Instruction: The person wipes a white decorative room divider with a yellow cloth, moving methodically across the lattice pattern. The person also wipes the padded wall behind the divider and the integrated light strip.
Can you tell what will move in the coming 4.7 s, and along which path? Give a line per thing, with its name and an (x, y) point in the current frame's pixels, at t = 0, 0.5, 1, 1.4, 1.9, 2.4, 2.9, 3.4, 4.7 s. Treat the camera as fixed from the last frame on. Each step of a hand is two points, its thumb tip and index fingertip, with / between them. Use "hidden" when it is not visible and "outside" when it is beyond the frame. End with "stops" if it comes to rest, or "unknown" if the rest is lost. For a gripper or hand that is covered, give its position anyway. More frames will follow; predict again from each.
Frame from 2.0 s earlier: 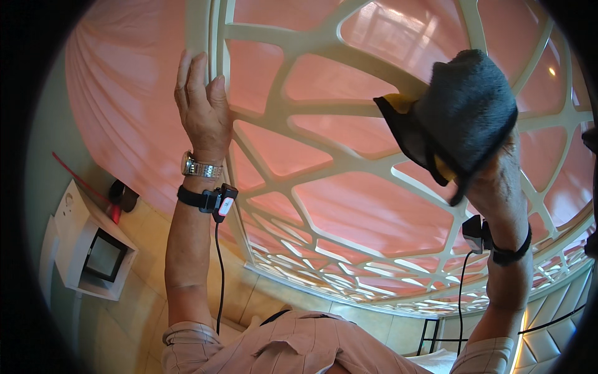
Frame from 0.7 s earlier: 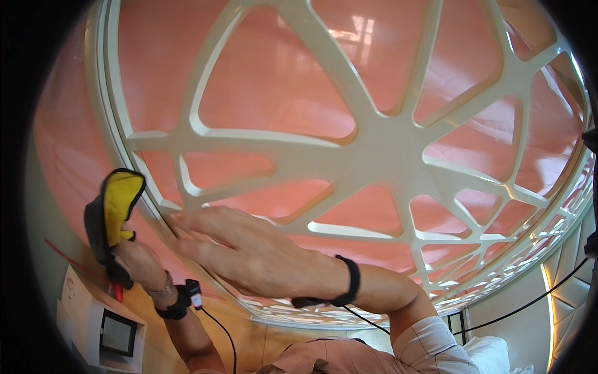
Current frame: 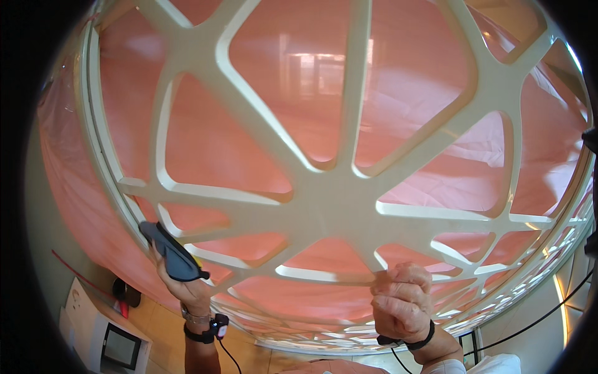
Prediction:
gray and yellow cloth: (175, 254) (228, 271) (367, 274) (450, 276) (505, 271) (495, 267) (444, 282) (311, 277) (207, 306)
left hand: (172, 267)/(157, 250) (246, 288)/(226, 275) (388, 305)/(377, 291) (453, 305)/(451, 292) (504, 290)/(512, 277) (478, 293)/(490, 284) (355, 302)/(359, 296) (282, 314)/(272, 305) (191, 301)/(183, 291)
right hand: (370, 291)/(371, 296) (359, 306)/(353, 304) (405, 314)/(411, 312) (466, 311)/(480, 289) (499, 297)/(514, 276) (487, 282)/(509, 266) (422, 293)/(441, 284) (299, 299)/(297, 291) (226, 334)/(211, 290)

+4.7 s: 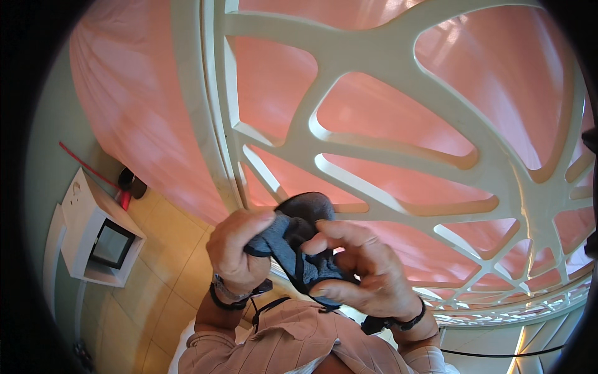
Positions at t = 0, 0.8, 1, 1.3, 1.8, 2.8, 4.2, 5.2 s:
gray and yellow cloth: (301, 245) (311, 251) (326, 263) (337, 215) (393, 117) (413, 66) (220, 110) (399, 231)
left hand: (268, 230)/(268, 216) (228, 212)/(236, 196) (235, 228)/(245, 208) (236, 214)/(246, 180) (373, 166)/(309, 59) (400, 118)/(379, 33) (209, 101)/(186, 89) (363, 206)/(342, 212)
right hand: (318, 286)/(319, 225) (394, 281)/(391, 263) (418, 271)/(413, 264) (412, 264)/(429, 233) (385, 212)/(447, 177) (400, 171)/(423, 114) (268, 187)/(250, 137) (419, 264)/(440, 253)

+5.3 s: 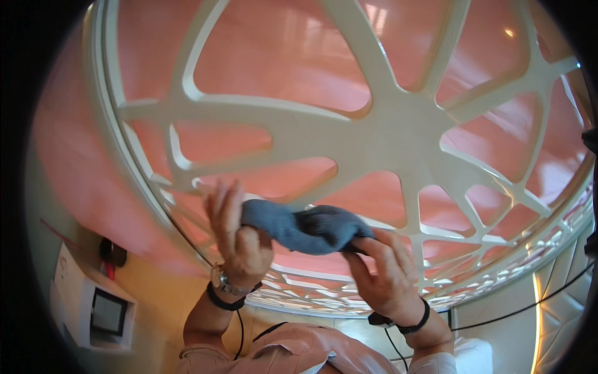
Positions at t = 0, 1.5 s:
gray and yellow cloth: (304, 228) (381, 245)
left hand: (262, 215)/(248, 225) (332, 251)/(333, 234)
right hand: (347, 254)/(357, 237) (373, 250)/(388, 252)

